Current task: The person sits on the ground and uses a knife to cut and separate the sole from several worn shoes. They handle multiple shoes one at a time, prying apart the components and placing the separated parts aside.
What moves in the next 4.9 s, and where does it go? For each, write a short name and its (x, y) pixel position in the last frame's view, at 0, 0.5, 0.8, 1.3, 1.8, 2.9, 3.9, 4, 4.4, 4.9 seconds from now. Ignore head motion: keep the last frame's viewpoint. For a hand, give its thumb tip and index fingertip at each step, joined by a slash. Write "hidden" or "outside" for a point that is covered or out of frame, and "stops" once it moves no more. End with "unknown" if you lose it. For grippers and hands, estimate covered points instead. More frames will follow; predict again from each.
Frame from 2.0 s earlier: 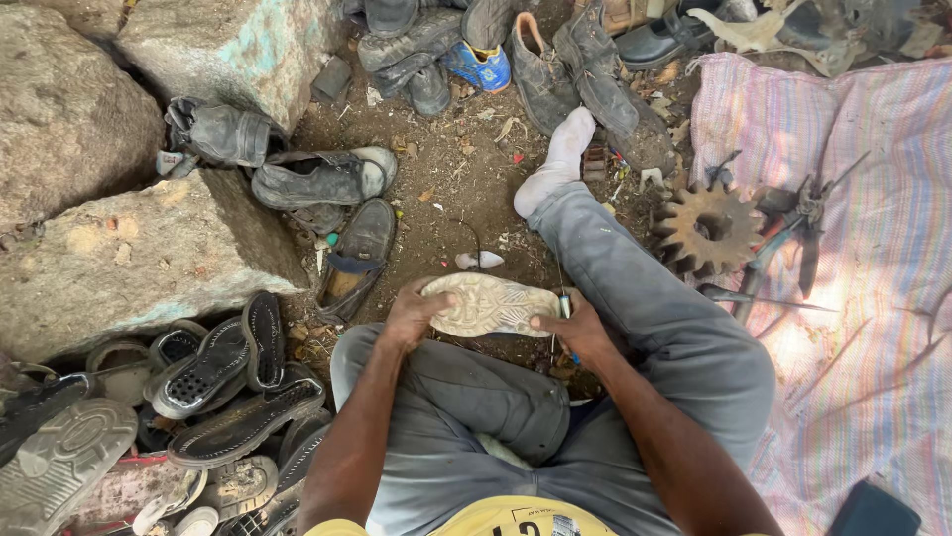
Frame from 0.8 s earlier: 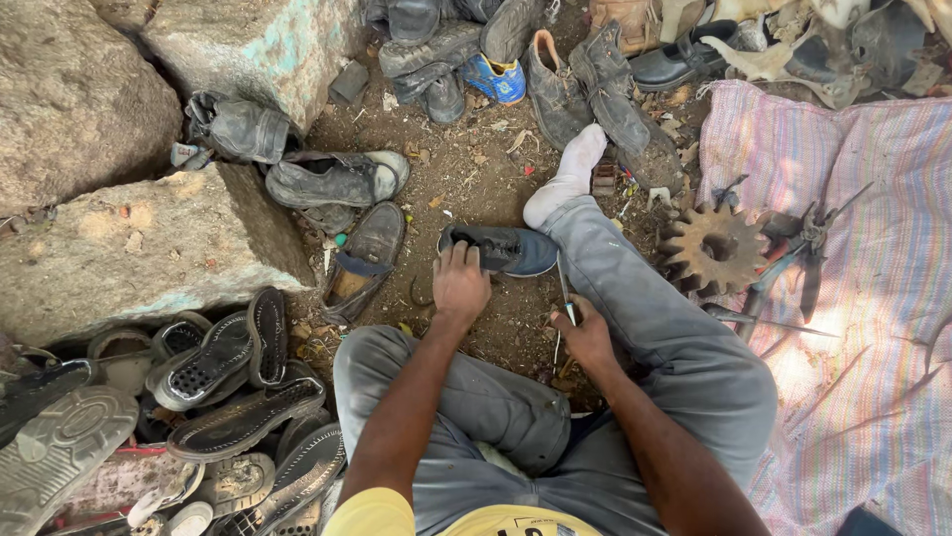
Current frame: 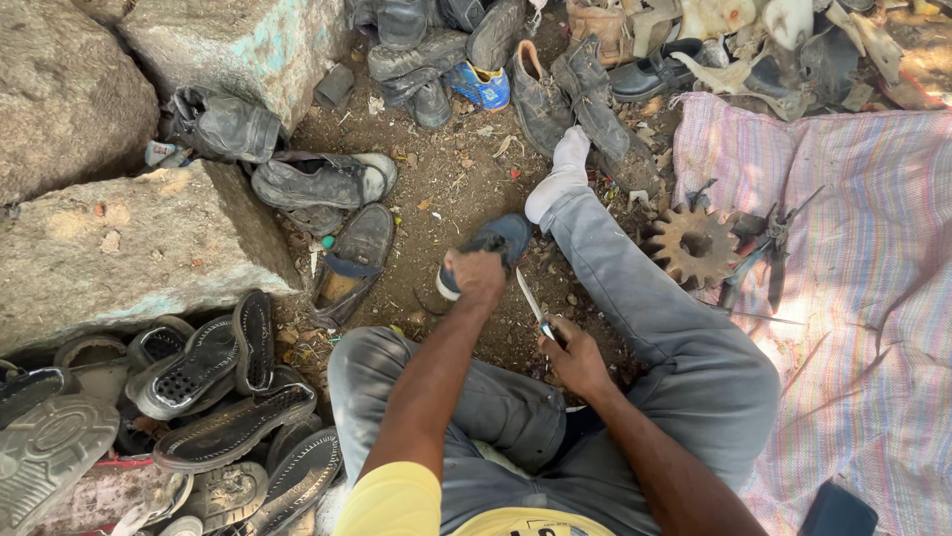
dark blue sneaker with pale sole: (486, 253) (500, 236) (491, 231) (491, 226) (493, 224) (495, 231) (495, 232) (495, 229) (495, 234) (502, 234)
knife with steel blade: (538, 314) (546, 314) (542, 298) (518, 252) hidden (504, 261) (502, 272) (497, 256) stops
left hand: (488, 270)/(483, 279) (485, 262)/(486, 231) (490, 271)/(473, 223) (491, 267)/(477, 244) (490, 261)/(488, 263) (489, 257)/(484, 257) (491, 264)/(490, 261) stops
right hand: (542, 341)/(544, 322) (550, 336)/(555, 320) (547, 315)/(550, 293) (522, 261)/(525, 259) (517, 265)/(518, 265) (521, 304)/(519, 268) (508, 292)/(509, 286) (502, 279)/(504, 279) (501, 290)/(503, 277) (498, 280)/(501, 272)

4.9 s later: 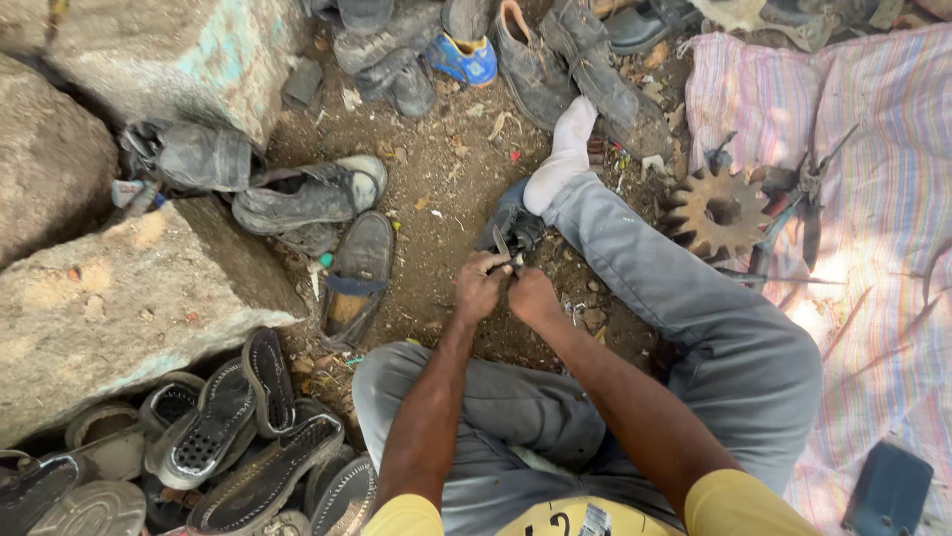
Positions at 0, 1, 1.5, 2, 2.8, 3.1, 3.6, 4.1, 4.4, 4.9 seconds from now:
dark blue sneaker with pale sole: (510, 229) (523, 240) (534, 242) (543, 247) (471, 248) (468, 249) (474, 247) (475, 250) (480, 246) (481, 268)
knife with steel blade: (509, 256) (527, 318) (541, 330) (555, 343) (554, 286) (536, 272) (524, 268) (509, 277) (515, 300) (528, 297)
left hand: (507, 267)/(507, 260) (519, 267)/(522, 263) (526, 268)/(527, 266) (534, 293)/(538, 271) (529, 254)/(523, 246) (523, 254)/(521, 247) (517, 243)/(515, 240) (500, 233)/(498, 226) (496, 227)/(492, 219) (521, 262)/(513, 254)
right hand: (511, 276)/(512, 267) (519, 324)/(524, 319) (488, 367)/(492, 369) (556, 363)/(555, 364) (555, 312)/(555, 305) (535, 285)/(538, 268) (519, 280)/(522, 279) (507, 287)/(513, 275) (514, 324)/(520, 308) (528, 316)/(532, 304)

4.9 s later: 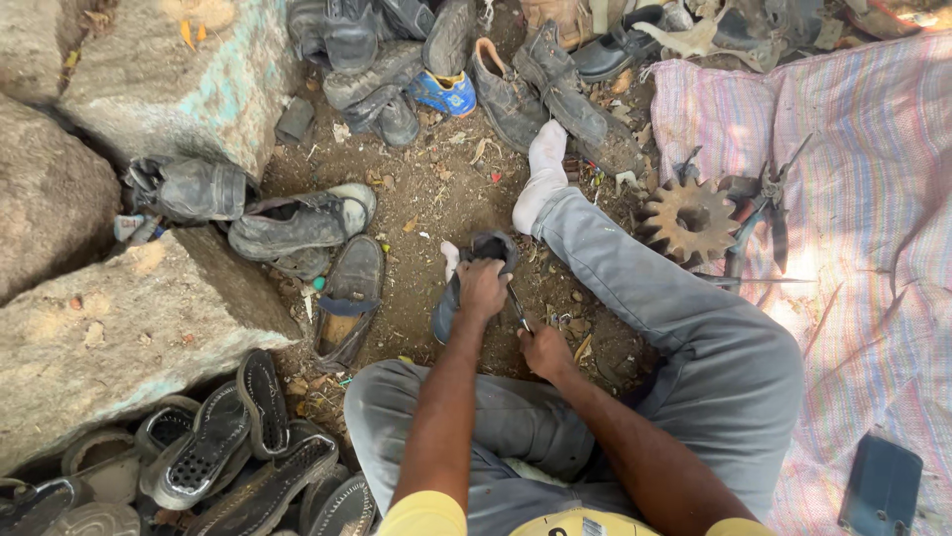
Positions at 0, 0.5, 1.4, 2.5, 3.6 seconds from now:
dark blue sneaker with pale sole: (473, 286) (482, 280) (491, 272) (493, 271) (504, 267)
knife with steel blade: (519, 311) (528, 291) (515, 304) (516, 347) (529, 322)
left hand: (511, 278)/(503, 271) (514, 263)/(507, 252) (495, 256)/(493, 248) (514, 295)/(498, 302) (510, 283)/(511, 296)
right hand: (521, 329)/(524, 318) (532, 313)/(533, 299) (518, 323)/(522, 310) (520, 368)/(526, 349) (533, 346)/(539, 331)

